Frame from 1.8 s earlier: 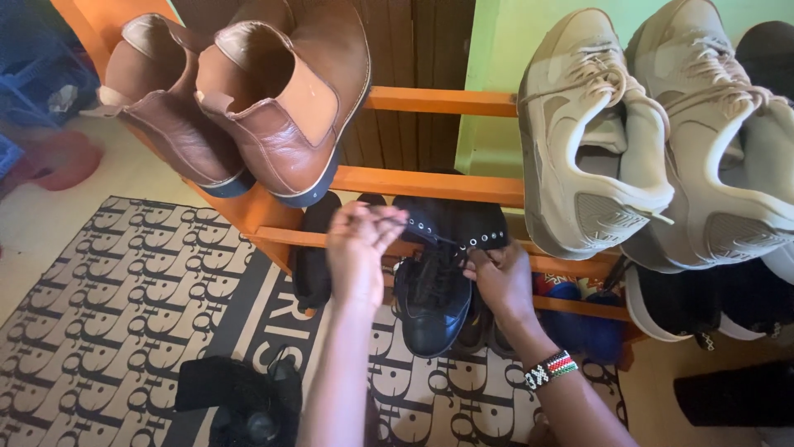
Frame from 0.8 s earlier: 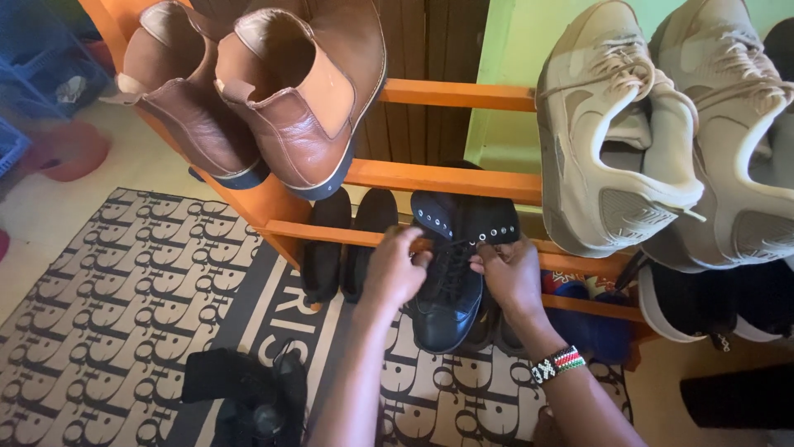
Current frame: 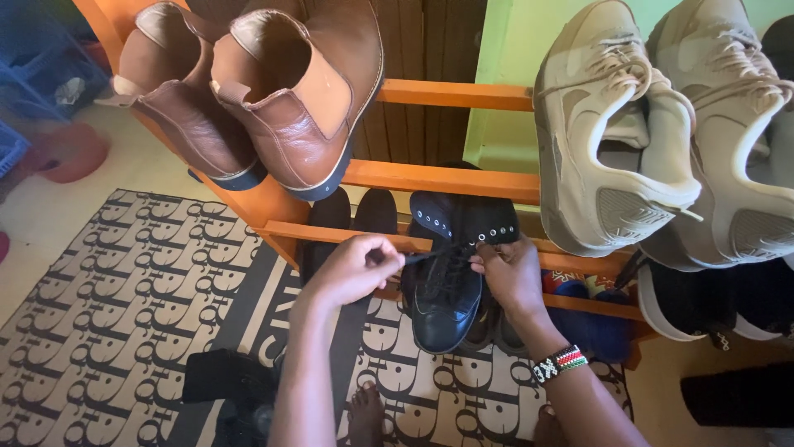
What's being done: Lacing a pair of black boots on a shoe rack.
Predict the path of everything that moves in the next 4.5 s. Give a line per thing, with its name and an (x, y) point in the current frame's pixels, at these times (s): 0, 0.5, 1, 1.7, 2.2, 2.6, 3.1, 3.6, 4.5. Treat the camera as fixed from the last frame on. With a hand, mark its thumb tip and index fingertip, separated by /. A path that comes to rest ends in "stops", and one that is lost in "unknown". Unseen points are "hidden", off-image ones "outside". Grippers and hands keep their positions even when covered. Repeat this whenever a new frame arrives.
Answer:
black shoelace: (429, 256) (411, 249) (427, 256) (442, 262) (410, 250) (407, 266) (440, 260) (451, 258) (459, 257)
left hand: (403, 262)/(391, 271) (346, 214)/(338, 227) (313, 229)/(326, 231) (424, 275)/(416, 269) (326, 248)/(316, 248) (340, 235)/(343, 229) (411, 240)/(404, 224) (440, 242)/(443, 239) (460, 241)/(450, 247)

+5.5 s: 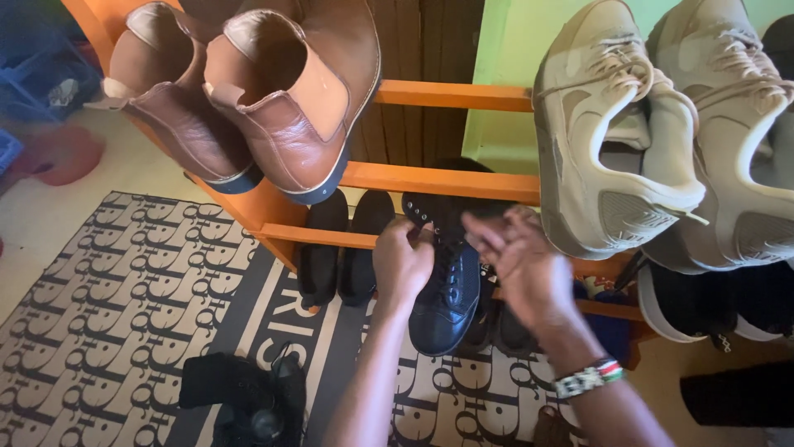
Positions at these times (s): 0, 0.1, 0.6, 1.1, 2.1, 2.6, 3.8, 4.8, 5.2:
black shoelace: (452, 250) (458, 253) (456, 248) (448, 255) (472, 247) (462, 249) (455, 250) (449, 243) (409, 220)
left hand: (430, 227)/(427, 233) (432, 223)/(426, 232) (428, 227)/(427, 235) (427, 245)/(427, 237) (443, 222)/(442, 227) (444, 221)/(442, 217) (448, 220)/(447, 226) (432, 238)/(440, 231) (341, 202)/(340, 195)
right hand: (518, 219)/(507, 219) (552, 209)/(518, 227) (491, 248)/(482, 260) (462, 241)/(459, 246) (520, 240)/(517, 235) (475, 241)/(474, 229) (466, 241)/(460, 235) (468, 233)/(467, 237) (472, 229)/(470, 235)

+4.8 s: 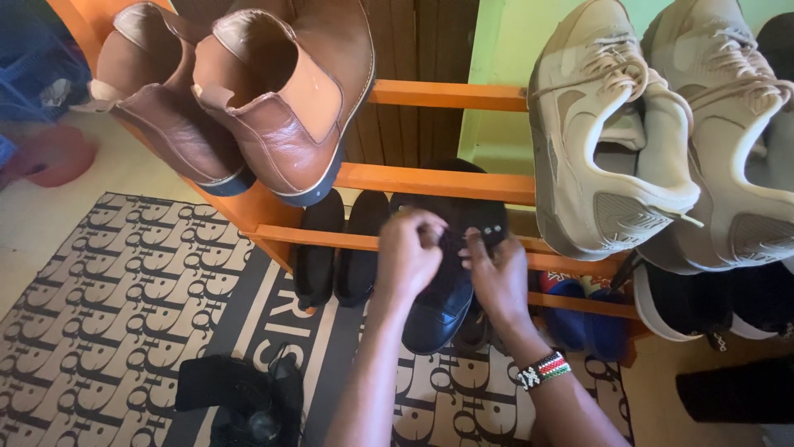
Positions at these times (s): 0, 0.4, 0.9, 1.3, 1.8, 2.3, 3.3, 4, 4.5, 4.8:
black shoelace: (448, 243) (408, 220) (430, 225) (438, 265) (445, 267) (431, 259) (440, 271) (427, 260) (395, 245) (398, 260)
left hand: (431, 238)/(439, 231) (339, 201)/(339, 194) (374, 204)/(387, 207) (387, 226)/(394, 242) (442, 271)/(431, 266) (372, 213)/(377, 213) (436, 287)/(431, 269) (352, 211)/(350, 209) (308, 202)/(300, 199) (319, 206)/(335, 213)
right hand: (467, 234)/(466, 237) (471, 229)/(469, 235) (477, 230)/(472, 238) (482, 236)/(474, 253) stops

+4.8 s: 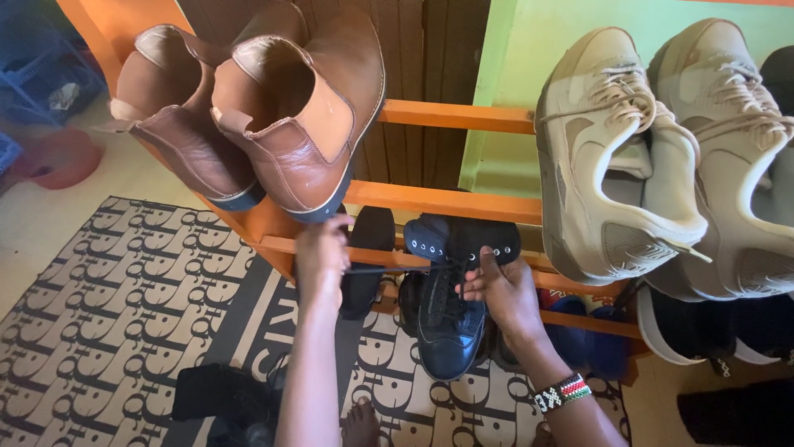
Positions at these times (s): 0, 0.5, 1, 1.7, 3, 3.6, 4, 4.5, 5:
black shoelace: (404, 269) (446, 278) (448, 277) (451, 274) (455, 273) (458, 266) (449, 260) (455, 266) (456, 264)
left hand: (327, 215)/(343, 221) (429, 261)/(436, 263) (432, 257)/(435, 252) (442, 263)/(440, 262) (446, 260)/(439, 253) (458, 254)/(445, 261) (438, 250)/(442, 255) (424, 245)/(423, 253) (454, 264)/(447, 251)
right hand: (486, 249)/(475, 263) (487, 246)/(475, 263) (485, 248)/(474, 267) (485, 248)/(473, 263) (483, 248)/(472, 264) (466, 267)/(480, 264) (459, 259)/(464, 250) (514, 246)/(505, 256) (470, 260)/(457, 265)

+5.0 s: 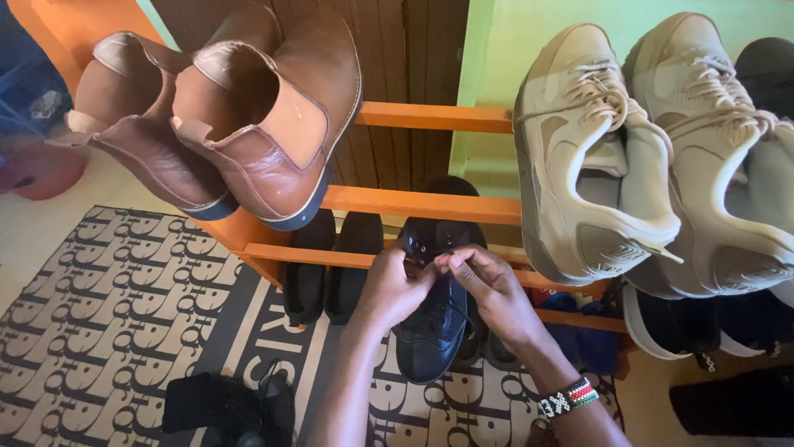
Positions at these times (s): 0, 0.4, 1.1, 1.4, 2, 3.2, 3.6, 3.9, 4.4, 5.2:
black shoelace: (440, 267) (449, 259) (467, 261) (465, 261) (453, 264) (478, 268) (470, 267) (460, 263) (453, 272) (452, 270)
left hand: (438, 267)/(432, 253) (433, 286)/(430, 267) (376, 244)/(384, 244) (421, 239)/(415, 257) (426, 247)/(401, 225) (426, 240)/(418, 231) (423, 241)/(415, 231) (427, 246)/(420, 234) (440, 249)/(432, 240) (441, 250)/(435, 242)
right hand: (454, 263)/(442, 267) (467, 255)/(451, 266) (496, 241)/(489, 257) (492, 238)/(474, 248) (470, 254)/(464, 254) (497, 250)/(484, 243) (492, 261)/(469, 269) (484, 254)/(469, 245) (468, 269)/(460, 275) (463, 273)/(469, 292)

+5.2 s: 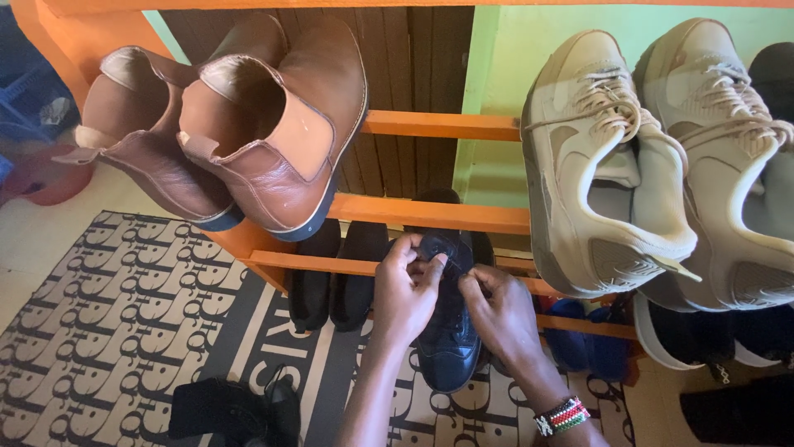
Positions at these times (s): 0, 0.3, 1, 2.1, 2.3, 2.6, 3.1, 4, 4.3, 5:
black shoelace: (455, 277) (455, 272) (451, 272) (421, 249) (425, 252) (428, 257) (445, 284) (417, 269) (430, 272) (439, 280)
left hand: (444, 257)/(438, 248) (445, 260)/(439, 249) (442, 271)/(444, 258) (359, 235)/(368, 235) (366, 235)/(374, 237) (365, 237)/(376, 236) (448, 291)/(435, 277) (376, 264)/(366, 276) (376, 236)/(372, 240) (416, 271)/(415, 267)
right hand: (467, 279)/(473, 298) (465, 265)/(468, 279) (457, 275)/(463, 278) (459, 262)/(465, 252) (460, 262)/(462, 258) (463, 259)/(465, 259) (469, 260)/(464, 270) stops

